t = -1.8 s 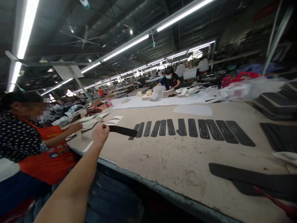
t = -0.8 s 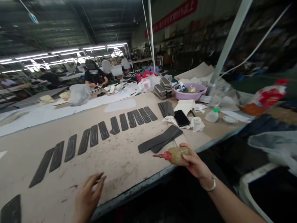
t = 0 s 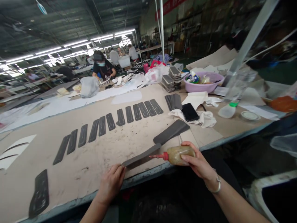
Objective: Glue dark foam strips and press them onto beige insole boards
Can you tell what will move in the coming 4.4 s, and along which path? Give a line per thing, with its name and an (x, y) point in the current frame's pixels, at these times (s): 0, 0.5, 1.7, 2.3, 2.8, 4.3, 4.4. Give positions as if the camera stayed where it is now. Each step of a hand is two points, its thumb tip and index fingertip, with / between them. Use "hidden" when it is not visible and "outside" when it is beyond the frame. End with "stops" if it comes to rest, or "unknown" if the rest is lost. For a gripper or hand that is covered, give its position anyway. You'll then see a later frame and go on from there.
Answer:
glue squeeze bottle with red nozzle: (179, 155) (139, 172) (164, 156) (132, 179) (149, 175) (167, 155) (169, 156)
dark foam strip: (142, 155) (138, 161) (135, 163) stops
left hand: (126, 170)/(125, 168) (116, 184)/(121, 179) stops
right hand: (182, 156)/(183, 146) (143, 176)/(142, 166) (166, 159)/(167, 152) (136, 185)/(133, 175) (153, 179)/(150, 170) (169, 158)/(170, 151) (170, 160)/(171, 152)

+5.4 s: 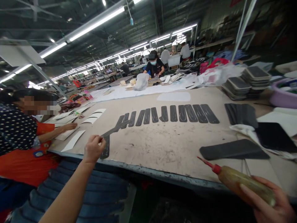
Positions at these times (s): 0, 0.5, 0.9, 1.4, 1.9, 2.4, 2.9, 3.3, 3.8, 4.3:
glue squeeze bottle with red nozzle: (242, 184) (237, 180) (264, 184) (278, 188) (280, 189) (278, 190) (207, 174) (176, 167) (188, 161) (205, 155)
dark foam strip: (114, 130) (122, 144) stops
dark foam strip: (230, 149) (230, 149) (230, 149) (231, 148) (233, 148) (222, 147) (173, 153) stops
right hand: (245, 185)/(254, 177) (246, 185)/(253, 177) (280, 192)/(286, 185) outside outside (296, 198)/outside (208, 180)/(216, 171) (178, 174)/(177, 164) (191, 167)/(190, 159) (206, 159)/(210, 153)

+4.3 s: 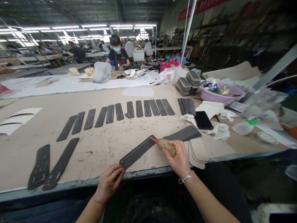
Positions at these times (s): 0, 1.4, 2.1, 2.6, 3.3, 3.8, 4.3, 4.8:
glue squeeze bottle with red nozzle: (166, 146) (166, 151) (170, 143) (172, 142) (181, 149) (192, 149) (204, 150) (214, 151)
dark foam strip: (138, 152) (139, 151) (139, 150) (140, 150) (83, 149) (76, 156) (90, 148) (90, 148)
left hand: (122, 172)/(124, 170) (124, 171)/(125, 169) (125, 169)/(125, 169) (124, 168)/(125, 168) (65, 170)/(64, 172) (69, 179)/(72, 178) (83, 165)/(80, 165) (171, 147)/(169, 143)
right hand: (167, 149)/(169, 143) (167, 155)/(168, 147) (172, 146)/(173, 140) (172, 146)/(174, 139) (181, 152)/(186, 144) unknown

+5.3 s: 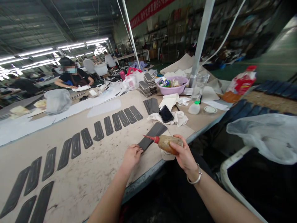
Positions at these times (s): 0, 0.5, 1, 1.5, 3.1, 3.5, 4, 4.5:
glue squeeze bottle with red nozzle: (168, 144) (168, 144) (169, 143) (166, 145) (167, 144) (170, 144) (169, 143) (151, 159)
dark foam strip: (150, 136) (151, 136) (149, 139) (149, 139) (149, 139) (151, 136) (148, 137) (115, 176)
left hand: (142, 150)/(143, 151) (142, 149)/(141, 148) (126, 152)/(127, 151) outside (117, 215)/(117, 213) (146, 152)/(146, 149) (137, 148)/(137, 149) (102, 208)/(103, 199)
right hand: (173, 143)/(176, 137) (172, 143)/(176, 137) (173, 143)/(176, 137) (168, 145)/(171, 138) (171, 143)/(174, 137) (175, 143)/(177, 138) (172, 142)/(175, 137) (152, 162)/(156, 150)

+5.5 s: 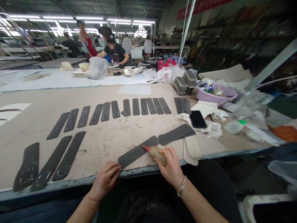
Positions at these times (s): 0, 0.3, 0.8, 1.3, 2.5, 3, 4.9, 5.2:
glue squeeze bottle with red nozzle: (157, 155) (168, 147) (137, 166) (145, 170) (170, 146) (173, 145) (197, 145) (209, 143)
dark foam strip: (138, 152) (138, 152) (138, 150) (138, 151) (138, 151) (138, 150) (88, 148) (88, 148)
right hand: (159, 159)/(159, 152) (169, 151)/(171, 145) (141, 172)/(140, 163) (149, 176)/(148, 167) (172, 149)/(174, 143) (174, 147)/(176, 141) (201, 147)/(204, 141) (215, 146)/(218, 142)

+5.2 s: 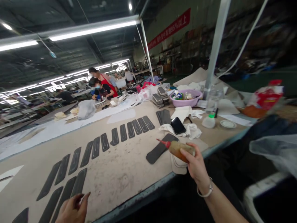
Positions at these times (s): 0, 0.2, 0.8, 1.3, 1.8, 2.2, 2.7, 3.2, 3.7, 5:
glue squeeze bottle with red nozzle: (181, 151) (181, 152) (179, 153) (169, 161) (142, 183) (131, 195) (139, 193) (163, 179) (133, 199) (143, 196)
dark foam strip: (160, 149) (160, 149) (161, 147) (134, 172) (134, 182) stops
right hand: (184, 152)/(189, 146) (183, 151)/(188, 146) (181, 152)/(185, 146) (171, 159)/(174, 152) (145, 187)/(146, 176) (135, 201)/(132, 190) (144, 199)/(139, 191) (166, 185)/(165, 176) (138, 204)/(135, 194) (149, 202)/(146, 192)

